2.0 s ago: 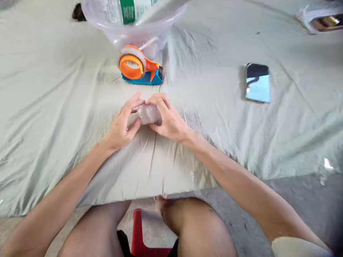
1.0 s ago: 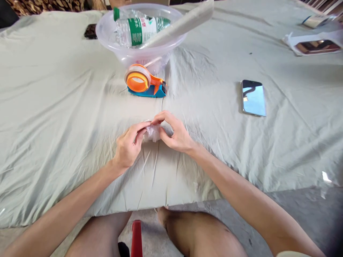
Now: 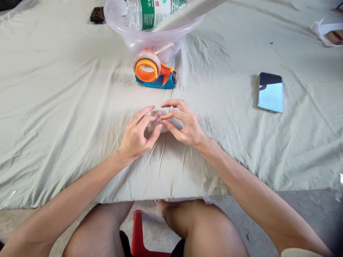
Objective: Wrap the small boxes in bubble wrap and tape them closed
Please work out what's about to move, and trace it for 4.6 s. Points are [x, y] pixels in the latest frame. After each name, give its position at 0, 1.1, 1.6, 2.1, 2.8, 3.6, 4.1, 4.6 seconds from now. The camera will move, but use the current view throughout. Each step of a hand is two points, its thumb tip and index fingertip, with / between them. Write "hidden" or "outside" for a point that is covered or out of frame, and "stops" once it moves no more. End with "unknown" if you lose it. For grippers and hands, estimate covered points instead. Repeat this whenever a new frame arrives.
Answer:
piece of clear tape: [160, 118] hidden [221, 189] [201, 197] hidden hidden hidden hidden
right hand: [162, 121]/[161, 122] [214, 191]/[204, 164] [226, 193]/[222, 198] [251, 247]/[243, 241] [158, 112]/[153, 100] [156, 111]/[150, 102] [155, 108]/[153, 96] [154, 109]/[154, 106]

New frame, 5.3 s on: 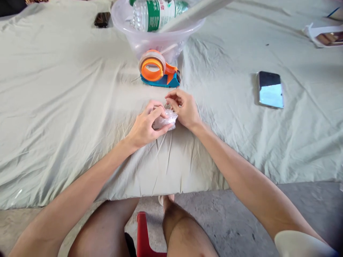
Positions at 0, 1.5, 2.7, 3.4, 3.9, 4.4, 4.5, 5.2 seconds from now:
clear bubble wrap sheet: [166, 119] [166, 120] [157, 108] [159, 108] [156, 107] [159, 109] [158, 109] [156, 102]
left hand: [170, 125]/[164, 119] [162, 114]/[161, 104] [159, 115]/[157, 89] [154, 115]/[160, 92] [153, 116]/[162, 93] [155, 116]/[164, 95] [155, 115]/[164, 94] [152, 104]/[157, 93]
right hand: [163, 100]/[166, 101] [187, 84]/[174, 101] [158, 108]/[158, 107] [157, 113]/[157, 102] [161, 104]/[159, 102] [161, 104]/[162, 102] [163, 103]/[163, 102] [164, 102]/[164, 92]

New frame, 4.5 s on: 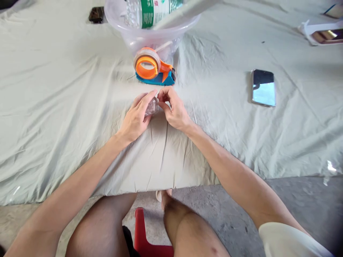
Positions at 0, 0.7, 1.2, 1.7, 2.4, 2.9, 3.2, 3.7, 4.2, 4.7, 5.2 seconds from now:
clear bubble wrap sheet: [153, 106] [151, 99] [145, 99] [147, 105] stops
piece of clear tape: hidden [157, 99] [152, 96] [179, 89] [218, 189] [218, 175] [220, 181] [213, 176] [214, 174] [213, 176] [215, 170]
left hand: [150, 112]/[158, 91] [147, 101]/[152, 90] [142, 94]/[144, 88] [145, 97]/[149, 93] [146, 99]/[146, 92] [146, 100]/[146, 92] [146, 100]/[147, 92] [147, 100]/[148, 93] [147, 99]/[147, 93] [145, 101]/[148, 93] [148, 99]/[148, 93]
right hand: [158, 100]/[158, 99] [158, 99]/[159, 89] [157, 102]/[156, 106] [184, 91]/[176, 90] [221, 198]/[199, 181] [212, 170]/[203, 143] [206, 167]/[192, 128] [208, 160]/[203, 135] [212, 160]/[214, 167] [212, 163]/[209, 164] [218, 164]/[213, 166]

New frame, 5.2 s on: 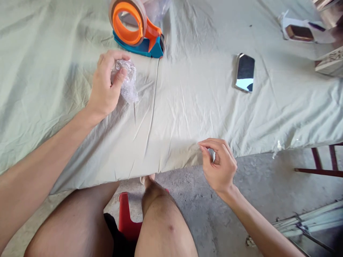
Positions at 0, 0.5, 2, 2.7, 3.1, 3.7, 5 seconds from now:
clear bubble wrap sheet: [127, 79] [127, 80] [131, 55] [131, 55] [131, 55] [139, 60] [146, 95]
small white box: hidden hidden [141, 78] [141, 78] [141, 78] [144, 82] [186, 55]
piece of clear tape: [202, 150] [201, 147] [201, 144] [200, 154] [188, 153] stops
left hand: [129, 66]/[130, 60] [130, 68]/[130, 59] [194, 143]/[193, 147] [191, 144]/[194, 149] [177, 127]/[181, 126] [151, 95]/[154, 90] [131, 95]/[130, 97]
right hand: [203, 145]/[198, 147] [203, 145]/[198, 144] [202, 144]/[206, 136] [200, 157]/[197, 152] [202, 166]/[202, 160] [229, 69]/[233, 26] [176, 74]/[175, 54]

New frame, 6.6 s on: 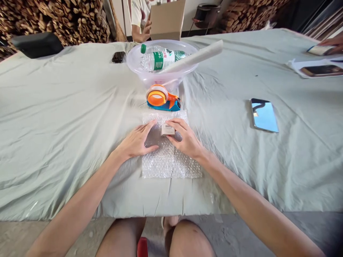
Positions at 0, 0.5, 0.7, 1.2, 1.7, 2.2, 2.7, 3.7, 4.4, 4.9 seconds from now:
clear bubble wrap sheet: [170, 147] [170, 147] [170, 147] [170, 147] [170, 147] [169, 148] [172, 147] [164, 155] [163, 151] [163, 150]
small white box: [168, 129] [166, 128] [166, 128] [167, 128] [165, 128] [165, 129] [165, 129] [160, 134] hidden hidden
left hand: [158, 146]/[158, 120] [151, 140]/[150, 113] [151, 141]/[151, 113] [153, 139]/[152, 117] [152, 137]/[151, 116] [150, 130]/[146, 117] [150, 123]/[144, 132] [158, 126]/[153, 136] [158, 130]/[160, 129] [160, 129]/[154, 123]
right hand: [168, 135]/[165, 122] [170, 135]/[167, 119] [168, 135]/[167, 120] [170, 133]/[168, 118] [168, 133]/[164, 119] [179, 125]/[185, 116] [176, 125]/[182, 115] [163, 138]/[160, 135] [166, 135]/[159, 134] [165, 135]/[163, 134]

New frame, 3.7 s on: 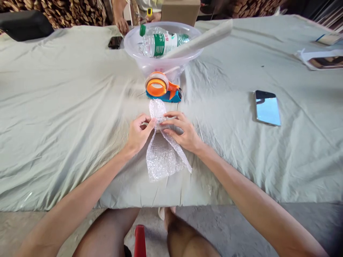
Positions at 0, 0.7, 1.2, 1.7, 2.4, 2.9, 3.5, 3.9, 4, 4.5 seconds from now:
clear bubble wrap sheet: [163, 145] [161, 142] [162, 141] [163, 143] [162, 144] [164, 149] [162, 147] [164, 146] [166, 144] [171, 140]
left hand: [158, 116]/[152, 127] [157, 120]/[160, 119] [159, 120]/[153, 114] [162, 121]/[159, 115] [163, 122]/[162, 107] [163, 124]/[165, 121] [154, 128]/[167, 120] [157, 128]/[164, 124] [158, 128]/[164, 125] [166, 128]/[161, 131]
right hand: [163, 129]/[160, 126] [166, 125]/[158, 125] [165, 126]/[163, 125] [162, 128]/[168, 113] [163, 127]/[162, 116] [164, 125]/[162, 121] [172, 132]/[160, 118] [168, 132]/[160, 121] [168, 131]/[161, 123] [163, 133]/[163, 127]

